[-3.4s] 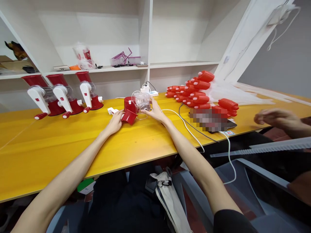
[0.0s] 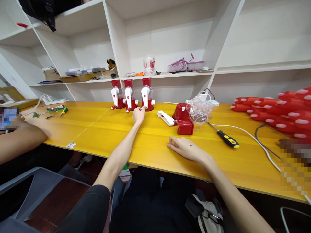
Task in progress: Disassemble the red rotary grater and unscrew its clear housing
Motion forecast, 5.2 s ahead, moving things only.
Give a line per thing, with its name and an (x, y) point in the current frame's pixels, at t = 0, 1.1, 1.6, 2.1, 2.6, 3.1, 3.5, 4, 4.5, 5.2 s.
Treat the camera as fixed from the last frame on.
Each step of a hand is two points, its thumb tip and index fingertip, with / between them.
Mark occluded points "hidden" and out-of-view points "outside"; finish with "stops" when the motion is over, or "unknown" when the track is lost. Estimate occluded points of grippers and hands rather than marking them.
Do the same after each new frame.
red grater base with clear housing: (148, 100) (146, 101) (145, 106) (137, 121) (137, 122) (147, 126) (166, 130) (165, 130) (167, 132) (173, 137)
red food pusher: (147, 82) (145, 83) (144, 86) (136, 96) (135, 98) (147, 100) (172, 102) (167, 101) (176, 103) (184, 107)
white crank handle with red grip: (145, 98) (143, 98) (139, 105) (122, 123) (120, 120) (129, 119) (146, 118) (144, 121) (148, 122) (154, 125)
metal grating drum: hidden hidden (147, 98) (138, 109) (137, 110) (148, 114) (168, 118) (166, 118) (170, 121) (177, 126)
left hand: (144, 106)/(144, 113) (144, 106)/(144, 111) (135, 113)/(134, 122) (110, 136)/(108, 146) (132, 118)/(123, 108) (143, 118)/(139, 110) (162, 121)/(157, 114) (160, 123)/(153, 118) (162, 126)/(154, 123) (170, 132)/(161, 124)
right hand: (167, 148)/(171, 145) (167, 148)/(170, 145) (168, 148)/(170, 144) (167, 149)/(170, 145) (169, 147)/(172, 144) (176, 140)/(177, 134) (178, 130)/(179, 119) (177, 128)/(176, 115) (182, 124)/(179, 124) (185, 127)/(178, 126)

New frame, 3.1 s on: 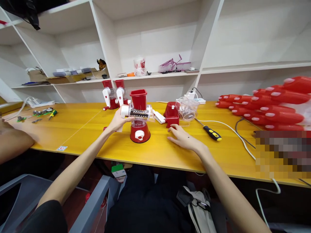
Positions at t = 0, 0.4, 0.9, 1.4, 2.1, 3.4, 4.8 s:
red grater base with clear housing: (139, 126) (157, 128) (155, 128) (157, 130) (162, 135) stops
red food pusher: (138, 100) (161, 101) (155, 101) (163, 103) (171, 106) (172, 107) (167, 107)
white crank handle with red grip: (121, 119) (137, 118) (135, 121) (139, 121) (144, 124) stops
metal grating drum: (139, 113) (158, 116) (156, 117) (159, 120) (166, 123) (169, 123) (168, 125)
left hand: (134, 118)/(130, 110) (152, 120)/(148, 113) (150, 121)/(144, 117) (153, 124)/(145, 122) (159, 130)/(151, 123) (149, 123)/(148, 126) (148, 121)/(150, 126)
right hand: (167, 137)/(167, 132) (168, 127)/(169, 117) (166, 125)/(165, 113) (170, 121)/(168, 122) (172, 124)/(166, 123) (171, 127)/(166, 123) (164, 102)/(165, 89)

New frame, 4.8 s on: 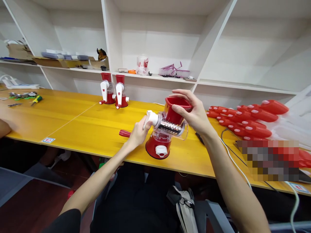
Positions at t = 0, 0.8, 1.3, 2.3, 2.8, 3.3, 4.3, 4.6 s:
red grater base with clear housing: (162, 137) (156, 131) (152, 130) (153, 130) (154, 127) (154, 126) (154, 126) (151, 125)
red food pusher: (176, 110) (190, 135) (188, 141) (192, 142) stops
white crank handle with red grip: (145, 123) (137, 118) (136, 114) (138, 112) (138, 116) (143, 111) (143, 113) (137, 113)
metal grating drum: (170, 127) (160, 122) (154, 121) (156, 121) (156, 118) (157, 116) (157, 117) (153, 115)
left hand: (151, 121)/(150, 126) (143, 117)/(142, 123) (139, 112)/(138, 120) (149, 120)/(146, 126) (153, 143)/(149, 126) (143, 134)/(139, 139) (147, 136)/(141, 140) (145, 135)/(140, 139)
right hand: (172, 105)/(172, 92) (184, 133)/(183, 128) (183, 140)/(186, 132) (187, 134)/(187, 119) (154, 131)/(169, 111) (153, 133)/(171, 117) (152, 132)/(172, 111) (150, 125)/(163, 110)

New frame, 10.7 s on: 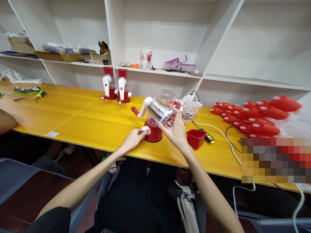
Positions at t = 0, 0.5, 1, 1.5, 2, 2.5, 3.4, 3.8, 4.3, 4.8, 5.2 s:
red grater base with clear housing: (156, 120) (156, 120) (157, 120) (157, 120) (157, 121) (157, 120) (163, 125) stops
white crank handle with red grip: (143, 108) (144, 108) (143, 108) (143, 108) (144, 108) (143, 108) (155, 112) (159, 126) (157, 126) (150, 124) (131, 113)
metal grating drum: (160, 111) (160, 111) (161, 112) (161, 112) (161, 112) (160, 111) (168, 115) (171, 112) stops
left hand: (149, 129)/(143, 139) (150, 131)/(144, 137) (150, 132)/(142, 137) (150, 132)/(143, 137) (151, 132)/(144, 137) (150, 132)/(143, 137) (147, 105)/(146, 106) (152, 111)/(150, 120) (151, 112)/(151, 126) (145, 114)/(144, 125) (134, 112)/(129, 115)
right hand: (156, 122)/(169, 108) (156, 122)/(170, 108) (156, 122)/(170, 108) (156, 122)/(170, 108) (156, 123)/(170, 109) (157, 121)/(170, 108) (173, 126)/(179, 105) (178, 121)/(183, 103) stops

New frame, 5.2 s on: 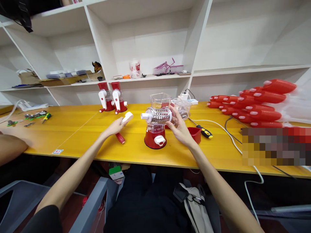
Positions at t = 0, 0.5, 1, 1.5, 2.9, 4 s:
red grater base with clear housing: (156, 127) (156, 126) (155, 126) (152, 129) (148, 117) (146, 112)
white crank handle with red grip: (123, 122) (127, 123) (122, 125) (122, 125) (122, 125) (153, 127)
metal grating drum: (160, 116) (160, 116) (158, 116) (158, 117) (166, 125) (166, 131)
left hand: (129, 120)/(125, 124) (132, 115)/(132, 118) (143, 113)/(151, 115) (144, 119)/(148, 118) (140, 109)/(139, 110) (157, 132)/(154, 130)
right hand: (167, 121)/(170, 104) (167, 121)/(171, 104) (165, 120)/(169, 108) (166, 118)/(168, 111) (167, 122)/(169, 121) (165, 123)/(160, 117)

